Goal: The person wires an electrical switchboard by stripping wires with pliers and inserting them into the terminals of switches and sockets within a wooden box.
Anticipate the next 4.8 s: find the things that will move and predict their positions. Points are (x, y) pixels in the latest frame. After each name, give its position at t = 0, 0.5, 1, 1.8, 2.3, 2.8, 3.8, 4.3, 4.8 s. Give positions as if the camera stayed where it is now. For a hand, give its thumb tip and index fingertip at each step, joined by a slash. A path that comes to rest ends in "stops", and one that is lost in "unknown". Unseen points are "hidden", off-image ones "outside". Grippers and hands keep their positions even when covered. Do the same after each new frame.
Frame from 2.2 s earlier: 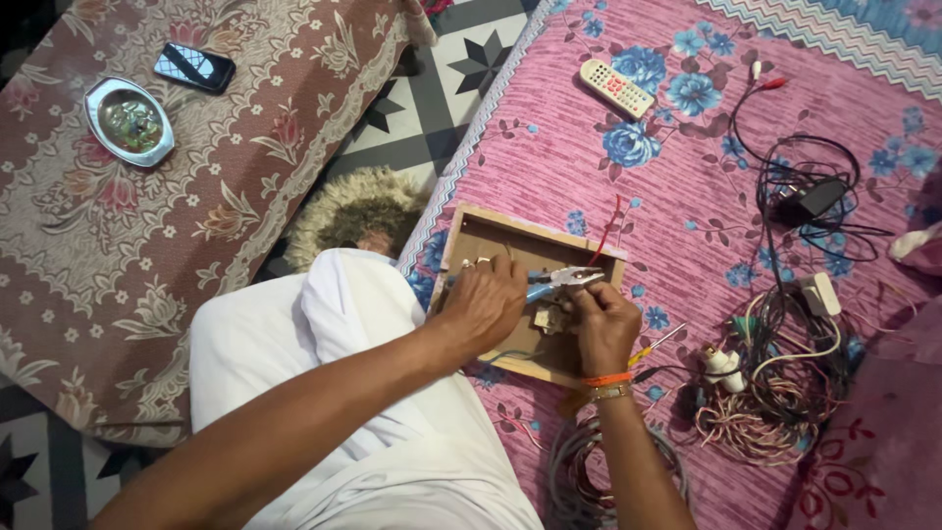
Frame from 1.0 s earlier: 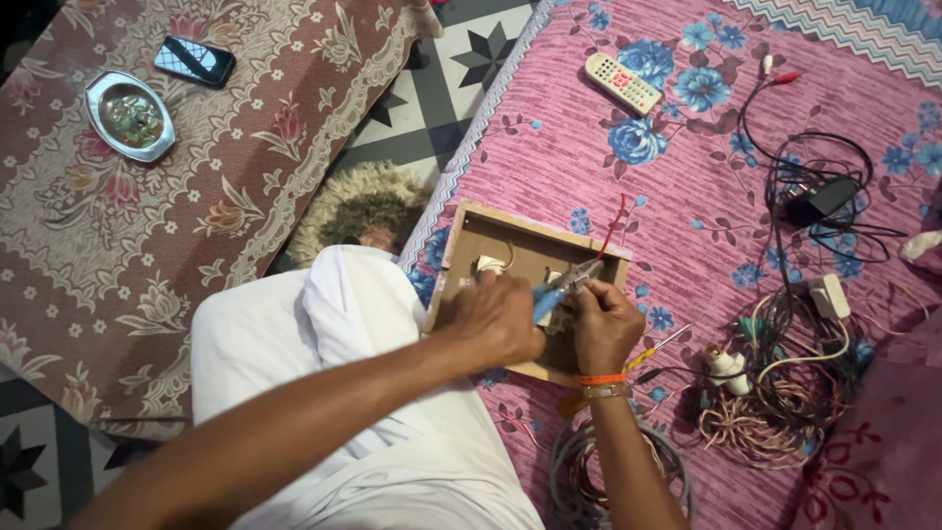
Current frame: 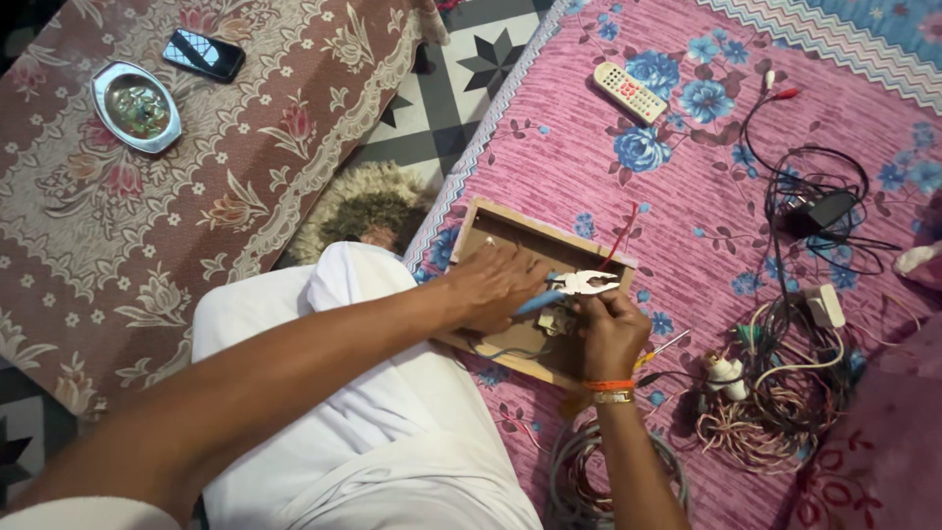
blue-handled pliers: (556, 289) (567, 311) (567, 293) (543, 301) (519, 313) (525, 317) (524, 315) (498, 319) (494, 327)
left hand: (509, 319)/(541, 267) (572, 377)/(536, 306) (532, 305)/(535, 287) (518, 327)/(510, 329) (483, 342)/(488, 312) (490, 342)/(496, 320) (488, 338)/(492, 319) (459, 341)/(464, 326) (453, 346)/(460, 333)
right hand: (591, 297)/(585, 299) (591, 295)/(592, 284) (598, 305)/(598, 297) (585, 297)/(589, 291) (581, 296)/(582, 289) (578, 299)/(577, 289) (576, 297)/(580, 288) (573, 321)/(559, 301) (565, 326)/(557, 307)

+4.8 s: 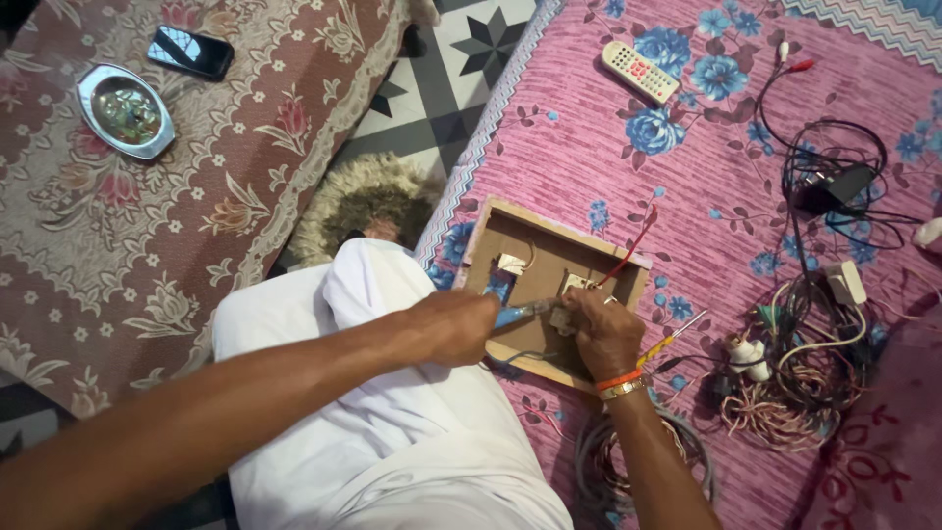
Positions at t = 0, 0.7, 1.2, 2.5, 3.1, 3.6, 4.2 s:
blue-handled pliers: (511, 315) (516, 314) (517, 313) (511, 319) (497, 340) (500, 332) (505, 339)
left hand: (471, 336)/(476, 323) (480, 333)/(485, 319) (479, 332)/(483, 320) (486, 331)/(486, 332) (481, 360)/(489, 364) (473, 353)/(483, 344) (479, 370)/(475, 374)
right hand: (579, 309)/(570, 291) (577, 298)/(574, 287) (584, 305)/(570, 289) (571, 309)/(559, 298) (570, 310)/(558, 296) (566, 311)/(553, 301) (557, 309)/(550, 301)

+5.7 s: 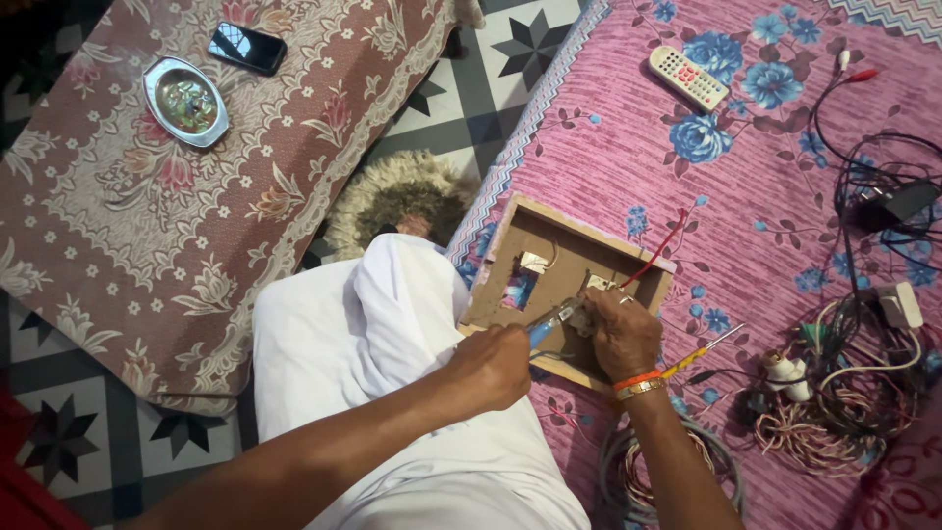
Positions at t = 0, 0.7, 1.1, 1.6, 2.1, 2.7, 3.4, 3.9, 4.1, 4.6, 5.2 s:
blue-handled pliers: (539, 330) (536, 352) (548, 359) (421, 307) (516, 320) (524, 324) (521, 328) (524, 329) (526, 331) (525, 343) (525, 363)
left hand: (516, 368)/(512, 359) (522, 376)/(542, 373) (546, 378)/(560, 381) (414, 358)/(434, 344) (485, 351)/(490, 338) (487, 336)/(492, 332) (480, 331)/(498, 330) (483, 336)/(487, 337) (484, 337)/(488, 338) (491, 356)/(491, 357) (511, 389)/(512, 378)
right hand: (602, 310)/(586, 292) (598, 305)/(588, 295) (601, 310)/(588, 297) (603, 304)/(598, 290) (605, 314)/(592, 301) (602, 321)/(601, 309) (598, 323)/(598, 314) stops

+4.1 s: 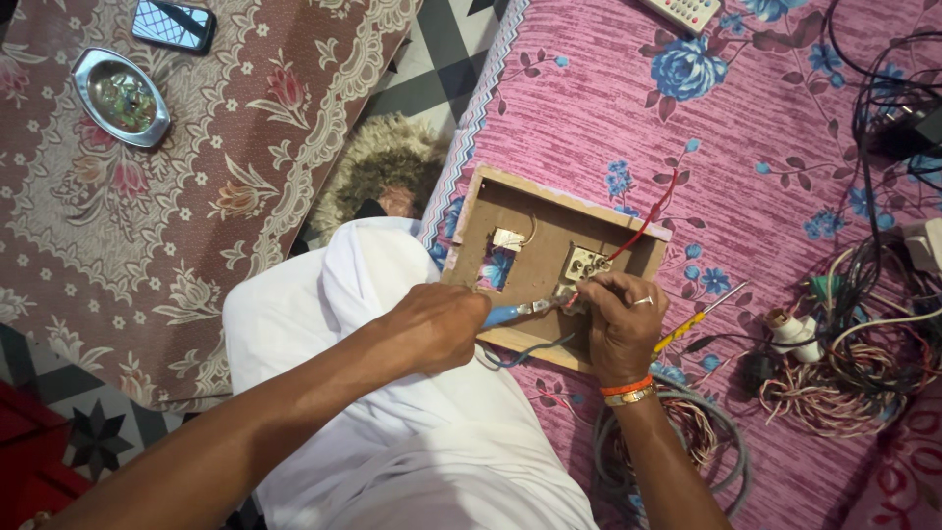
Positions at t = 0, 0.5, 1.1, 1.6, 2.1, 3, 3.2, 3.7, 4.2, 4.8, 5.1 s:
blue-handled pliers: (503, 314) (505, 326) (509, 345) (535, 378) (439, 359) (528, 369) (526, 375) (514, 387) (525, 367) (525, 356) (528, 353)
left hand: (458, 327)/(465, 325) (469, 345)/(471, 344) (494, 376)/(497, 361) (535, 411)/(536, 402) (461, 425)/(473, 407) (514, 404)/(509, 410) (511, 412)/(506, 406) (494, 436)/(498, 428) (518, 410)/(506, 423) (518, 393)/(503, 386) (516, 393)/(508, 382)
right hand: (585, 293)/(582, 285) (589, 296)/(578, 288) (580, 292)/(581, 293) (581, 286)/(584, 296) (592, 265)/(590, 278) (615, 295)/(616, 275) (594, 317)/(580, 312) (600, 257)/(596, 238) (581, 291)/(574, 281) stops

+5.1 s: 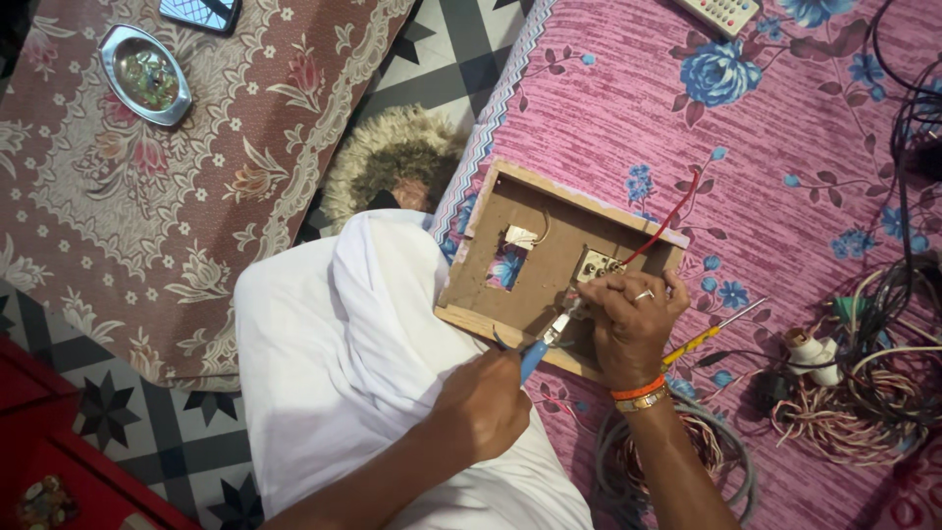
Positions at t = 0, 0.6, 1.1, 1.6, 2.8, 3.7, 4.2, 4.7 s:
blue-handled pliers: (533, 355) (531, 352) (524, 346) (518, 318) (538, 340) (535, 366) stops
left hand: (517, 394)/(510, 383) (514, 395)/(507, 381) (501, 383)/(493, 353) (485, 318)/(483, 308) (511, 369)/(509, 348) (538, 393)/(544, 396) (541, 397)/(552, 391) (543, 407)/(552, 392)
right hand: (587, 294)/(584, 291) (587, 295)/(584, 292) (591, 294)/(586, 291) (591, 289)/(587, 287) (615, 285)/(631, 283) (625, 285)/(615, 284) (621, 287)/(611, 282) (614, 282)/(605, 278)

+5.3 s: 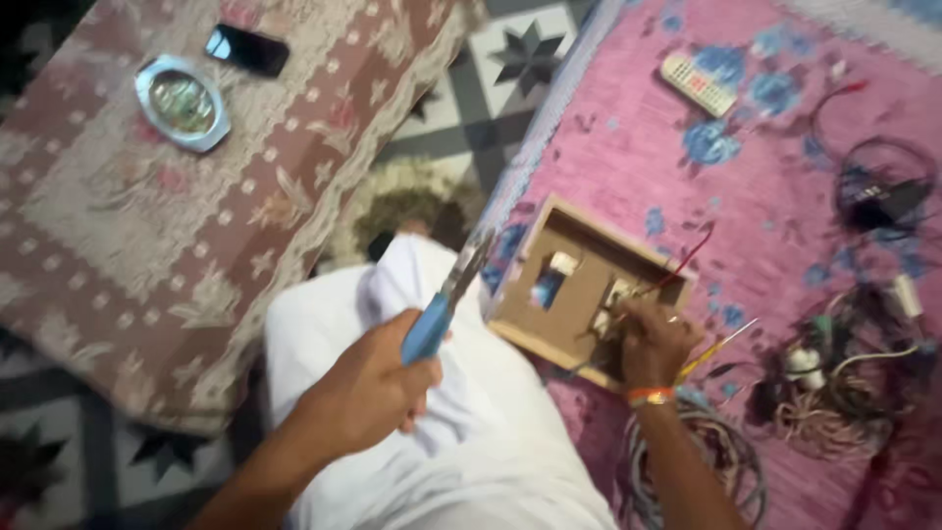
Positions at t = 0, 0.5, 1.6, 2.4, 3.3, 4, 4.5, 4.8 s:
blue-handled pliers: (434, 318) (470, 407) (513, 331) (500, 381) hidden (492, 332) (549, 388) (555, 379)
left hand: (438, 379)/(443, 356) (474, 449)/(465, 437) (530, 342)/(527, 325) (567, 326)/(566, 326) (569, 335)/(570, 329) (478, 358)/(475, 334) (542, 431)/(559, 417) (553, 412)/(569, 401)
right hand: (628, 311)/(620, 309) (582, 334)/(571, 331) (577, 329)/(570, 328) (570, 337)/(579, 328) (575, 344)/(583, 335) (571, 333)/(569, 320) (589, 308)/(586, 301) (589, 312)/(579, 307)

